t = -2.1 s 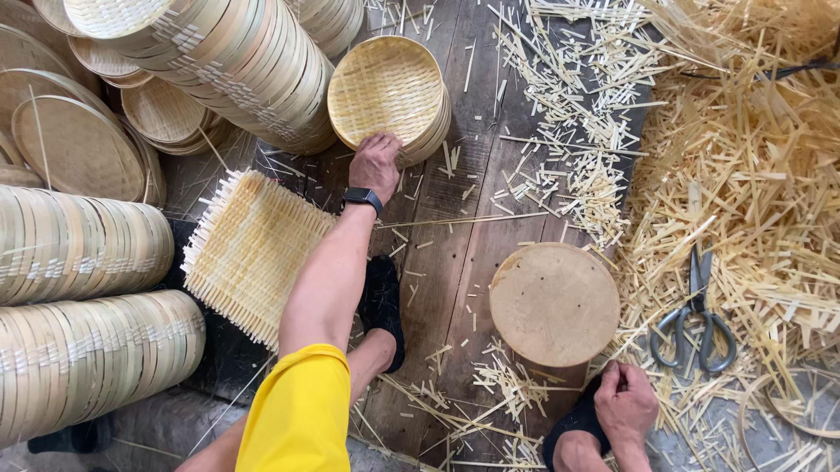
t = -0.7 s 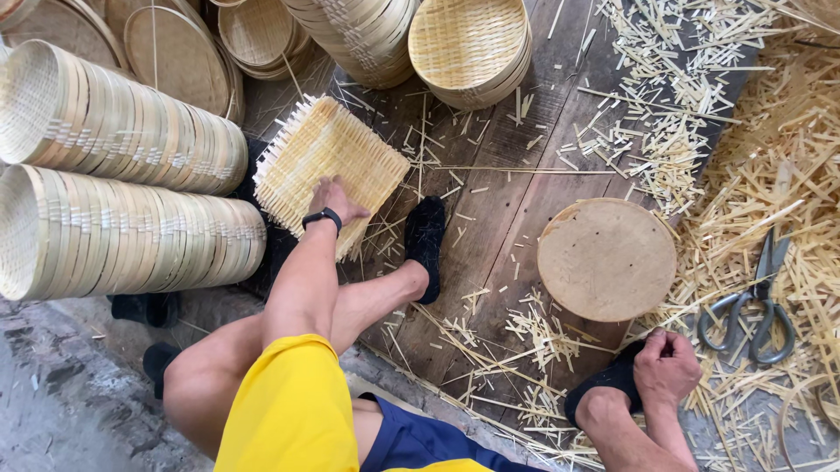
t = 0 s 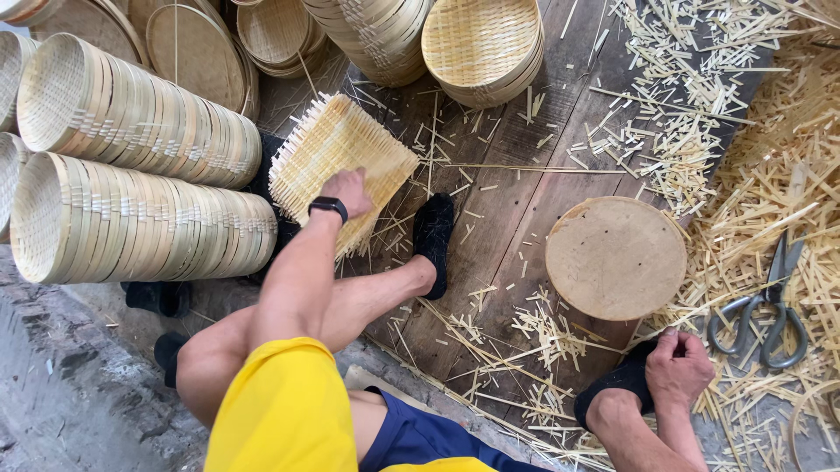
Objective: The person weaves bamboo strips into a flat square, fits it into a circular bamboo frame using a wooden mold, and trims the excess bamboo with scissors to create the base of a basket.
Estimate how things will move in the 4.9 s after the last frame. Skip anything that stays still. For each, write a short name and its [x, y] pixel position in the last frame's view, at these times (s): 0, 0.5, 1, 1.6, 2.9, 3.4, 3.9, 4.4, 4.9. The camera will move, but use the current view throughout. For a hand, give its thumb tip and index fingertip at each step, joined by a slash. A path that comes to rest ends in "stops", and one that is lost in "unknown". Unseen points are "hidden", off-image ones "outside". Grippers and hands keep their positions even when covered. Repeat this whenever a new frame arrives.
woven bamboo mat: [341, 170] [556, 131] [635, 270] [624, 261] [655, 278] [661, 271] stops
thin bamboo hoop: hidden hidden hidden hidden outside outside outside [635, 464] [694, 298]
left hand: [355, 195]/[358, 181] [486, 169]/[500, 172] [571, 258]/[565, 223] [567, 247]/[551, 208] [691, 312]/[713, 254] [640, 363]/[668, 347] [668, 336]/[660, 354] [669, 268]/[624, 320] [624, 206]/[644, 234]
right hand: [670, 329]/[669, 339] [674, 327]/[670, 335] [681, 304]/[686, 304] [682, 299]/[691, 295] outside outside [703, 401]/[729, 390] [655, 339]/[667, 339] outside

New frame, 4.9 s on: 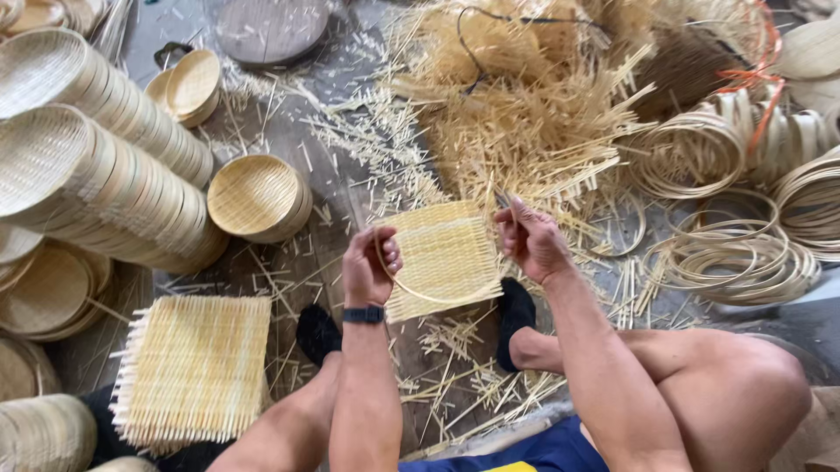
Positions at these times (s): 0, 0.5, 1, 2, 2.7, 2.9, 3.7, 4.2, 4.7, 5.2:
woven bamboo mat: [438, 258] [438, 258] [438, 258] [438, 258] [438, 258] [438, 258] [427, 237] [432, 237] [429, 237] [426, 242]
thin bamboo hoop: [433, 243] [454, 274] [445, 280] [428, 255] stops
left hand: [367, 228]/[389, 234] [390, 226]/[395, 246] [402, 236]/[400, 253] [383, 266]/[378, 260] [386, 269]/[376, 267] [386, 268]/[377, 266] [416, 227]/[407, 213] [421, 217]/[419, 212] [420, 216]/[417, 209] [418, 209]/[411, 214]
right hand: [517, 202]/[499, 222] [502, 213]/[504, 240] [485, 226]/[489, 247] [469, 240]/[473, 235] [469, 239]/[473, 234] [469, 239]/[473, 234] [423, 296]/[413, 246] [413, 303]/[406, 263] [415, 300]/[406, 264] [423, 234]/[424, 219]

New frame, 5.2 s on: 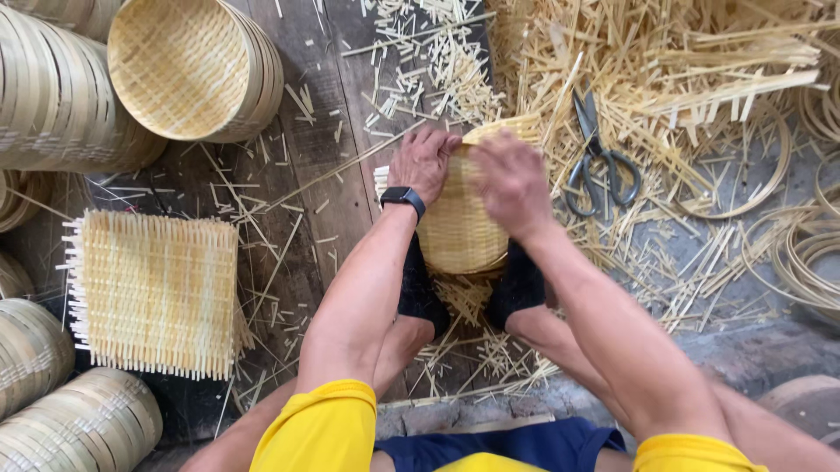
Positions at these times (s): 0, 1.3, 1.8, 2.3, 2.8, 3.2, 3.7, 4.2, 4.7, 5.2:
woven bamboo mat: [465, 203] [466, 210] [454, 214] [466, 214] [467, 202] [467, 195] [464, 237] [433, 219] [33, 359] outside
thin bamboo hoop: [465, 210] [466, 213] [454, 217] [466, 216] [467, 202] [465, 196] [464, 236] [433, 221] [54, 344] outside
round wooden mold: hidden hidden hidden hidden hidden hidden [467, 233] [436, 216] [43, 340] outside
left hand: [461, 138]/[449, 136] [414, 135]/[399, 116] [395, 186]/[398, 197] [397, 170]/[389, 170] [420, 139]/[417, 155] [440, 220]/[426, 207] [493, 278]/[455, 220] [467, 227]/[440, 170] [101, 340]/outside [70, 470]/outside
right hand: [463, 186]/[467, 162] [415, 147]/[420, 139] [392, 167]/[425, 161] [438, 140]/[453, 142] outside [763, 438]/[763, 426] [692, 431]/[693, 421] [658, 412]/[661, 403] [627, 415]/[634, 401] [597, 416]/[606, 400]

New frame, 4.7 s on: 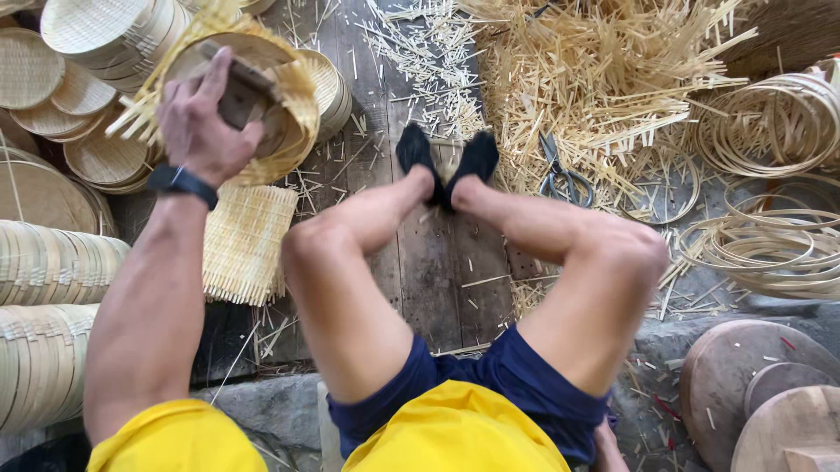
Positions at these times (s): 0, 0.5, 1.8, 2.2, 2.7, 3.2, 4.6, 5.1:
woven bamboo mat: [230, 102] [166, 186] [447, 141] [447, 152] [451, 168] [454, 175] stops
thin bamboo hoop: [236, 105] [171, 190] [448, 145] [447, 155] [451, 169] [454, 175] stops
round wooden mold: [234, 100] [164, 187] [448, 144] [447, 154] [452, 168] [455, 175] stops
large metal scissors: [558, 170] [558, 170] [558, 170] [544, 185] [572, 196] [500, 169] [502, 177] [504, 180]
left hand: [251, 119]/[221, 50] [189, 213]/[133, 160] [449, 169]/[457, 119] [459, 175]/[453, 127] [441, 194]/[468, 154] [462, 203]/[453, 145] [464, 202]/[463, 153] [470, 195]/[465, 158]
right hand: [586, 357]/[594, 354] [561, 360]/[570, 355] [554, 211]/[572, 202] [545, 215]/[553, 213] [551, 204]/[557, 217] [508, 189]/[526, 173] [517, 184]/[531, 182] [519, 184]/[531, 187]

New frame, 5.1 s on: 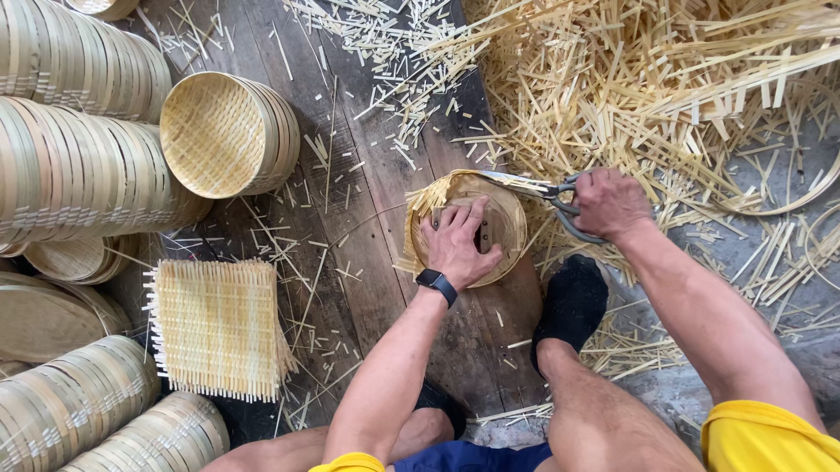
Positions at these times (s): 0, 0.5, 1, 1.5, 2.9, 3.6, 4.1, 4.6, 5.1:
large metal scissors: [549, 190] [544, 190] [527, 194] [531, 192] [538, 191] [563, 189] [543, 211] [552, 212] [541, 203]
left hand: [496, 248]/[481, 195] [487, 263]/[499, 218] [488, 265]/[504, 225] [509, 248]/[454, 202] [468, 264]/[497, 212] [462, 262]/[499, 232] [483, 270]/[501, 234] [497, 255]/[454, 198] [493, 267]/[468, 199]
right hand: [571, 192]/[591, 189] [558, 207]/[590, 180] [544, 214]/[570, 189] [539, 204]/[579, 177] [566, 203]/[584, 186] [549, 206]/[569, 215] [533, 233]/[560, 242] [572, 224]/[589, 213] [567, 220]/[584, 198]

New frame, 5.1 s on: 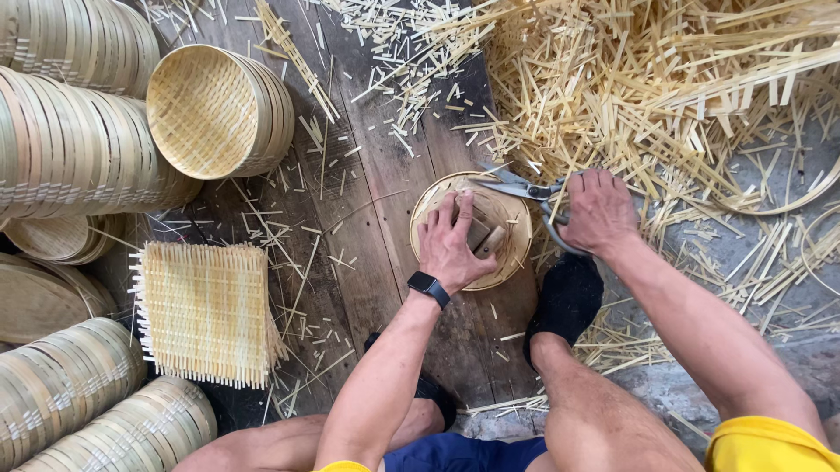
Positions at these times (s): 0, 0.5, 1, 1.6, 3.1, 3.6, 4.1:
woven bamboo mat: [470, 231] [466, 225] [485, 231] [472, 231] [483, 213] [494, 201] [452, 204]
thin bamboo hoop: [470, 231] [466, 225] [485, 231] [472, 231] [483, 213] [494, 201] [452, 204]
round wooden mold: [471, 231] [466, 228] [482, 235] [468, 232] [495, 225] [498, 216] [504, 229]
large metal scissors: [541, 194] [601, 164] stops
left hand: [491, 258]/[467, 188] [466, 215]/[435, 171] [495, 176]/[486, 167] [422, 205]/[415, 204] [452, 250]/[439, 218] [458, 188]/[460, 170] [405, 183]/[402, 169]
right hand: [566, 212]/[585, 190] [606, 198]/[639, 181] [527, 204]/[532, 203] [523, 234]/[527, 234] [486, 291]/[535, 185] [475, 254]/[518, 190] [508, 274]/[544, 200]

